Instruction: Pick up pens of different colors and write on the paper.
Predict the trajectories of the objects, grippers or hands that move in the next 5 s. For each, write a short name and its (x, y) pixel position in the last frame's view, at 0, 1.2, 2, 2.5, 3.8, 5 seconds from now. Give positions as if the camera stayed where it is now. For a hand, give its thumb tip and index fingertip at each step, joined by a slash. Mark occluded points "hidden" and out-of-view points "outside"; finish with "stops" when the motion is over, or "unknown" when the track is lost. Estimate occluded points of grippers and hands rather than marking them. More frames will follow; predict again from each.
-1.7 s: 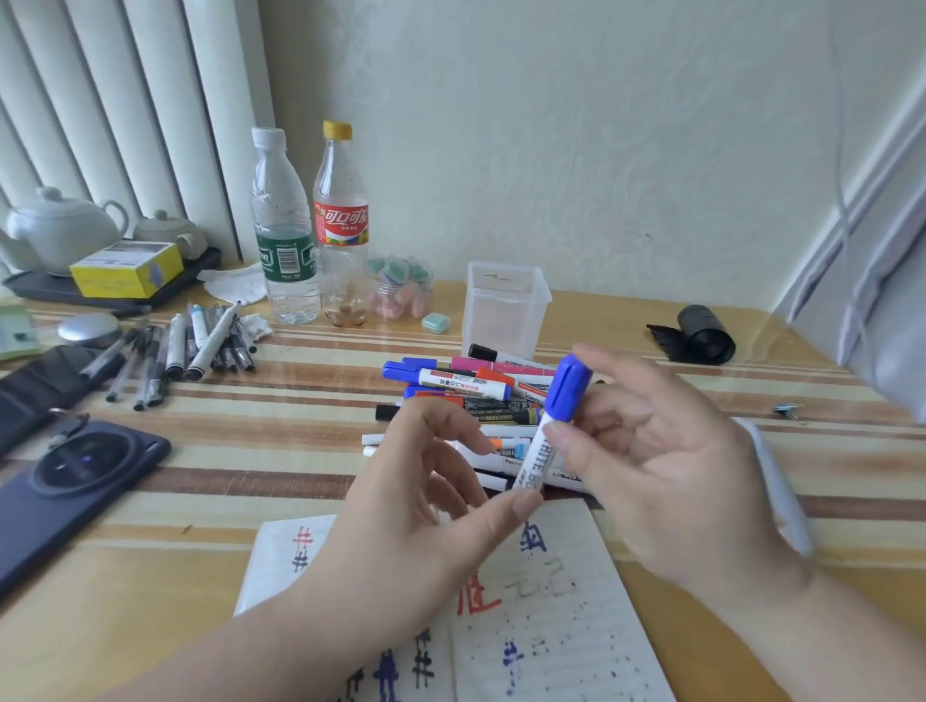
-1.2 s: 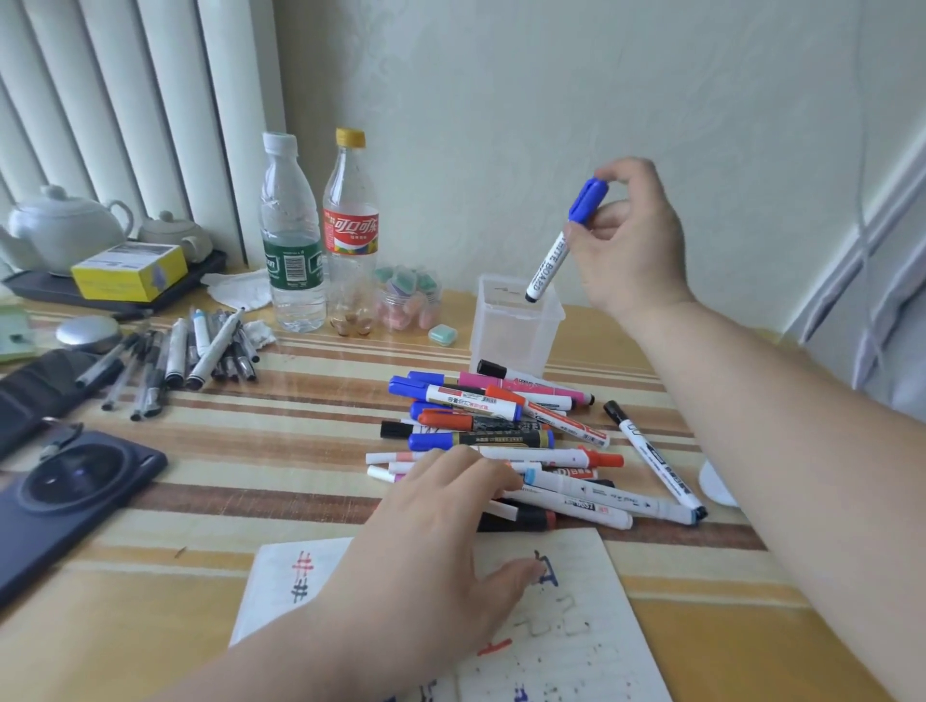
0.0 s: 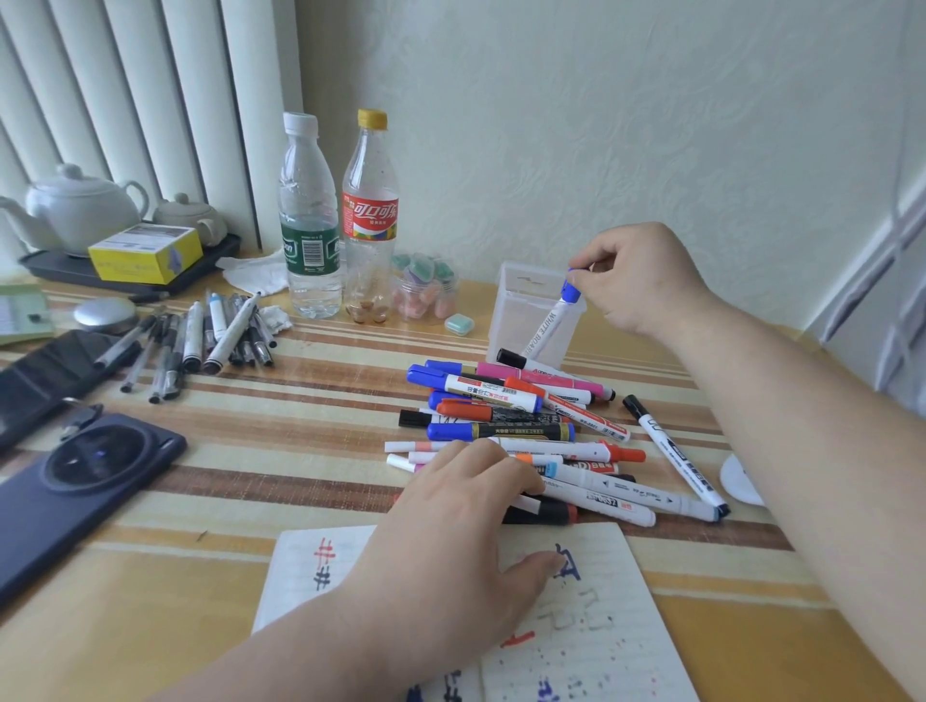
white marker with blue cap: (551, 318) (518, 302) (516, 301) (514, 305) (541, 324) (541, 324)
black whiteboard marker with white barrel: (676, 456) (676, 456) (676, 456) (676, 456) (722, 404) (757, 509)
black marker cap: (634, 407) (634, 407) (634, 407) (634, 407) (673, 343) (615, 534)
left hand: (574, 560)/(556, 489) (577, 547)/(556, 477) (581, 550)/(556, 477) (579, 545)/(557, 473) (556, 526)/(546, 488) (622, 524)/(585, 540)
right hand: (576, 270)/(572, 272) (553, 258)/(553, 259) (549, 255)/(546, 259) (542, 261)/(536, 267) (683, 375)/(684, 375) (647, 487)/(630, 530)

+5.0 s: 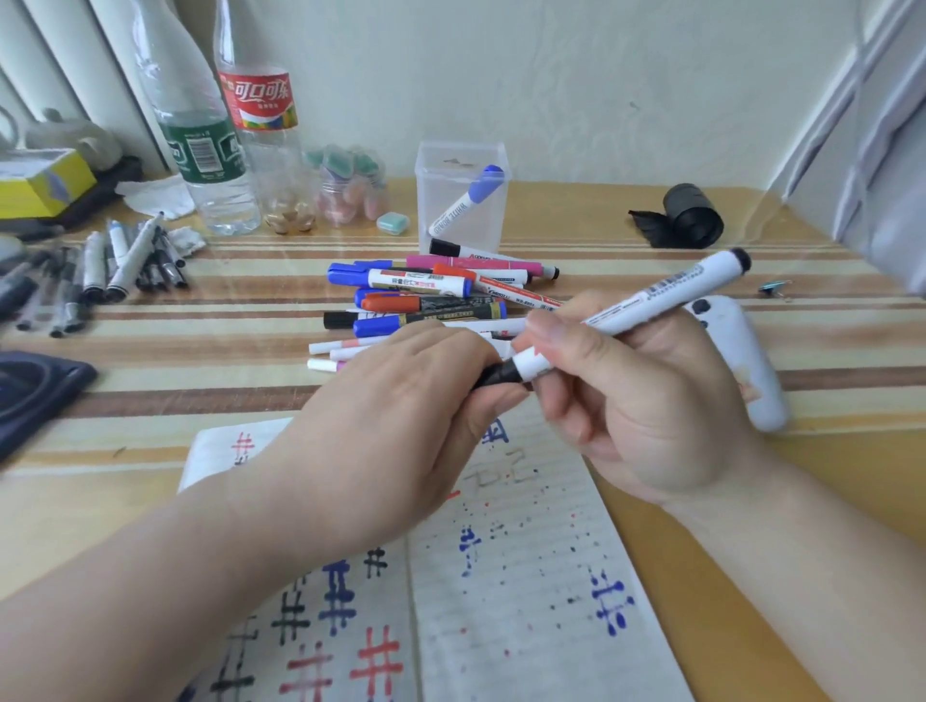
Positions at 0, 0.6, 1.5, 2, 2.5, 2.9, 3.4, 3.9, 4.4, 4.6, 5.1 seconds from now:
black whiteboard marker with white barrel: (622, 316) (623, 363) (635, 374) (636, 372) (641, 370) (632, 381) (637, 384) (634, 374) (654, 382) (657, 385) (608, 401)
black marker cap: (498, 375) (475, 404) (481, 424) stops
left hand: (511, 367)/(486, 393) (472, 394)/(498, 422) (502, 426)/(489, 437) (498, 414)/(493, 431) (498, 417)/(485, 433) (498, 419)/(482, 434) (500, 420)/(479, 439) (500, 424)/(480, 438) (496, 433)/(499, 405) (502, 429)/(497, 416) (511, 424)/(525, 402)
right hand: (538, 328)/(534, 380) (558, 406)/(561, 419) (555, 419)/(567, 427) (563, 418)/(575, 428) (561, 421)/(582, 434) (553, 433)/(567, 440) (562, 435)/(570, 439) (577, 443)/(587, 446) (577, 412)/(577, 405) (614, 390)/(574, 395) (562, 416)/(545, 404)

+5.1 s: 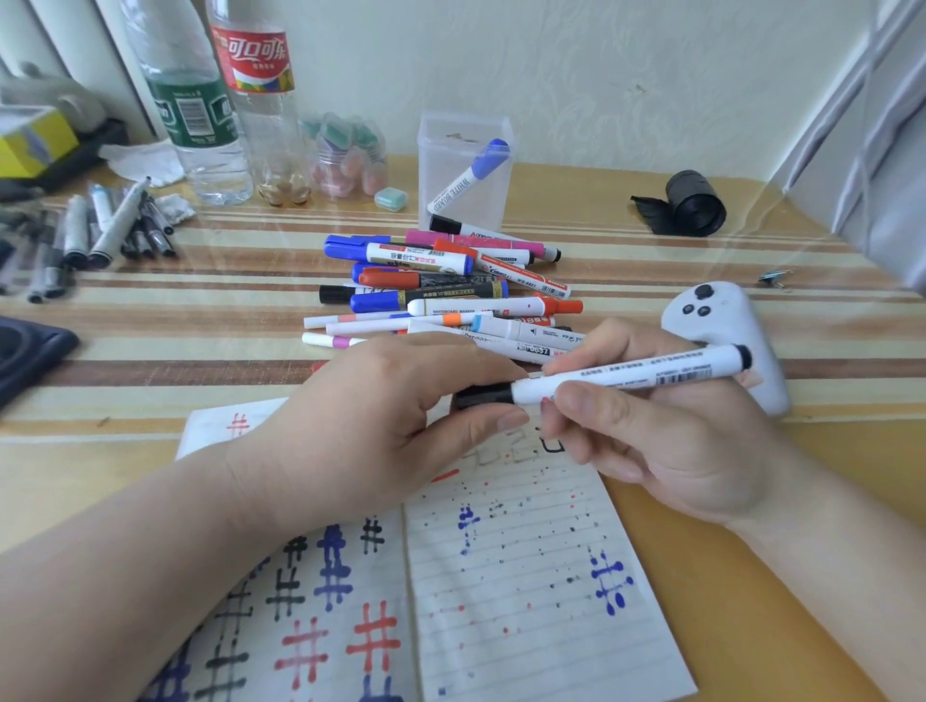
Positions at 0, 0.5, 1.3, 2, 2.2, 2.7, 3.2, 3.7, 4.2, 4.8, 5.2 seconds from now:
black whiteboard marker with white barrel: (619, 376) (550, 400) (527, 285) (496, 104) (482, 153) stops
black marker cap: (483, 395) (452, 364) (397, 310) hidden hidden hidden hidden hidden hidden hidden hidden
thin white pen with pink band: (344, 343) (344, 343) (344, 343) (344, 343) (344, 343) (344, 343) (344, 343) (459, 292) (519, 304) (550, 347) (496, 415)
left hand: (516, 400)/(530, 379) (454, 322)/(459, 376) (433, 312)/(410, 308) (390, 315)/(378, 291) (393, 315)/(383, 307) (388, 323)/(387, 332) (246, 219)/(337, 287) (433, 331)/(443, 305) (468, 344)/(484, 364) (392, 281)/(473, 338) (425, 320)/(448, 343)
right hand: (572, 390)/(552, 380) (554, 409)/(553, 412) (579, 279)/(559, 250) (529, 70)/(527, 41) (536, 100)/(535, 69) (493, 356)/(491, 351) (438, 376)/(449, 363) (541, 259)/(538, 271) (490, 292)/(487, 333) (502, 382)/(526, 400) (459, 454)/(452, 464)

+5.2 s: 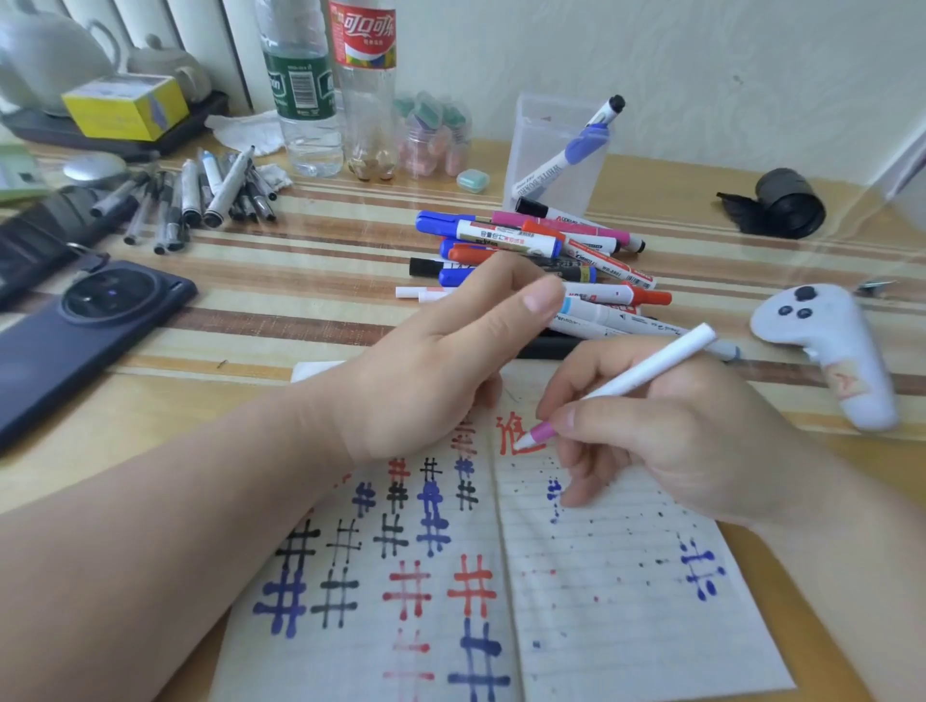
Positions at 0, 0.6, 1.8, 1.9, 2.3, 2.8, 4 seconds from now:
thin white pen with pink band: (616, 386) (603, 401) (628, 393) (629, 392) (609, 408) (619, 401) (669, 377)
left hand: (552, 288)/(551, 319) (489, 369)/(549, 351) (513, 430)/(545, 392) (515, 428)/(548, 388) (519, 426)/(550, 403) (514, 428)/(545, 416) (523, 428)/(552, 411)
right hand: (560, 425)/(551, 435) (535, 437)/(547, 450) (562, 439)/(575, 452) (558, 440)/(578, 453) (534, 451)/(551, 456) (556, 445)/(574, 452) (601, 422)/(612, 428)

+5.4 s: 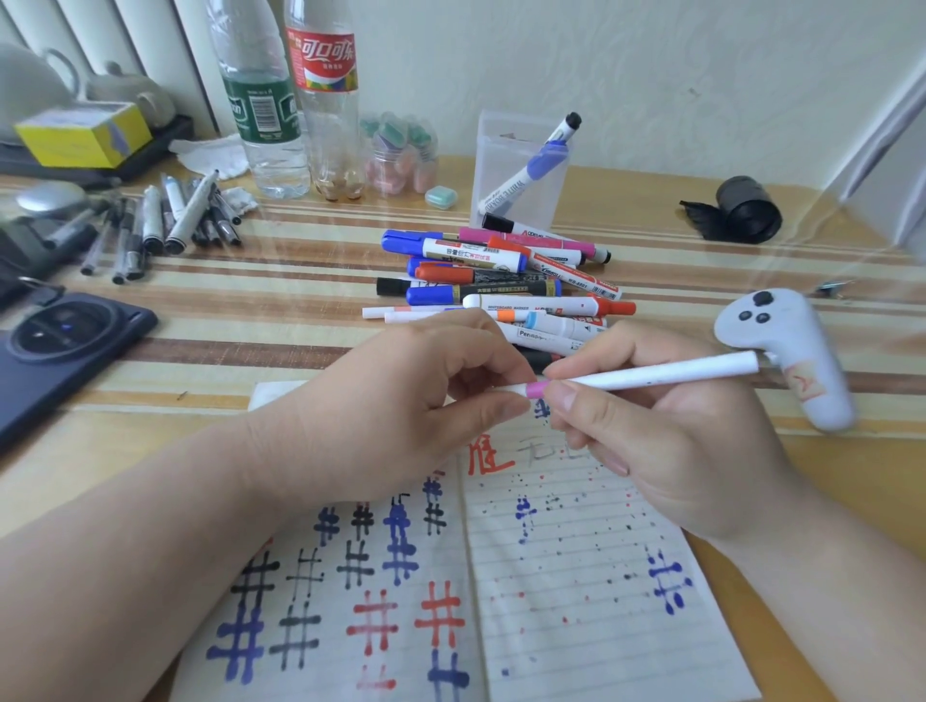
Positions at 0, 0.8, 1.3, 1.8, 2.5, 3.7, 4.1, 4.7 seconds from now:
thin white pen with pink band: (637, 376) (592, 346) (581, 331) (609, 75) (514, 174) stops
white marker with light blue ends: (579, 330) (579, 330) (579, 330) (579, 330) (579, 330) (678, 256) (610, 338) (633, 342)
left hand: (524, 399)/(525, 398) (521, 374)/(513, 383) (520, 356)/(526, 367) (475, 346)/(526, 297) (472, 333)/(513, 328) (547, 366)/(534, 344) (536, 368)/(551, 375) (574, 372)/(590, 382)
right hand: (556, 390)/(555, 392) (601, 334)/(584, 335) (658, 281)/(641, 275) outside (565, 156)/(550, 170) (634, 220)/(670, 266) (561, 327)/(558, 351) (588, 318)/(586, 361)

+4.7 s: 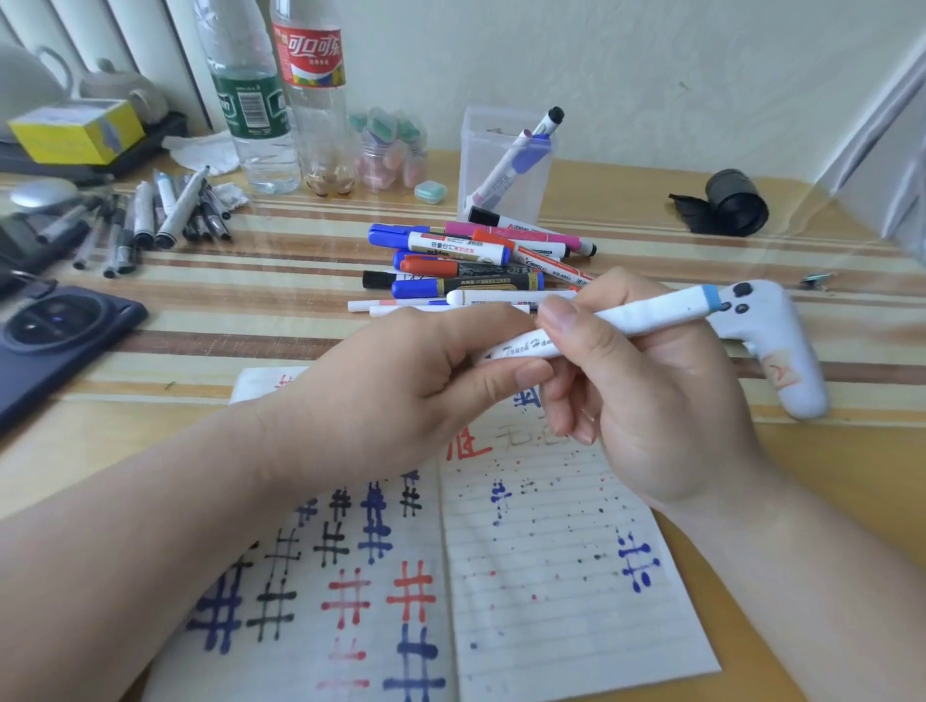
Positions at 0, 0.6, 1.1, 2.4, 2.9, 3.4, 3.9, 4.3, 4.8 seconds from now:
white marker with light blue ends: (593, 327) (623, 338) (597, 368) (575, 372) (577, 374) (564, 393) (578, 377) (570, 398) (585, 379)
white marker cap: hidden (421, 357) (423, 363) (431, 371) (432, 371) (436, 370) (435, 371) stops
left hand: (542, 358)/(557, 368) (442, 267)/(494, 312) (450, 246)/(497, 348) (468, 274)/(501, 363) (469, 274)/(500, 366) stops
right hand: (554, 305)/(554, 347) (576, 384)/(572, 360) (503, 433)/(514, 429) (482, 431)/(517, 443) (492, 439)/(515, 445) (465, 459)/(490, 460) (485, 443)/(525, 448) (473, 459)/(495, 465) (510, 467)/(536, 455)

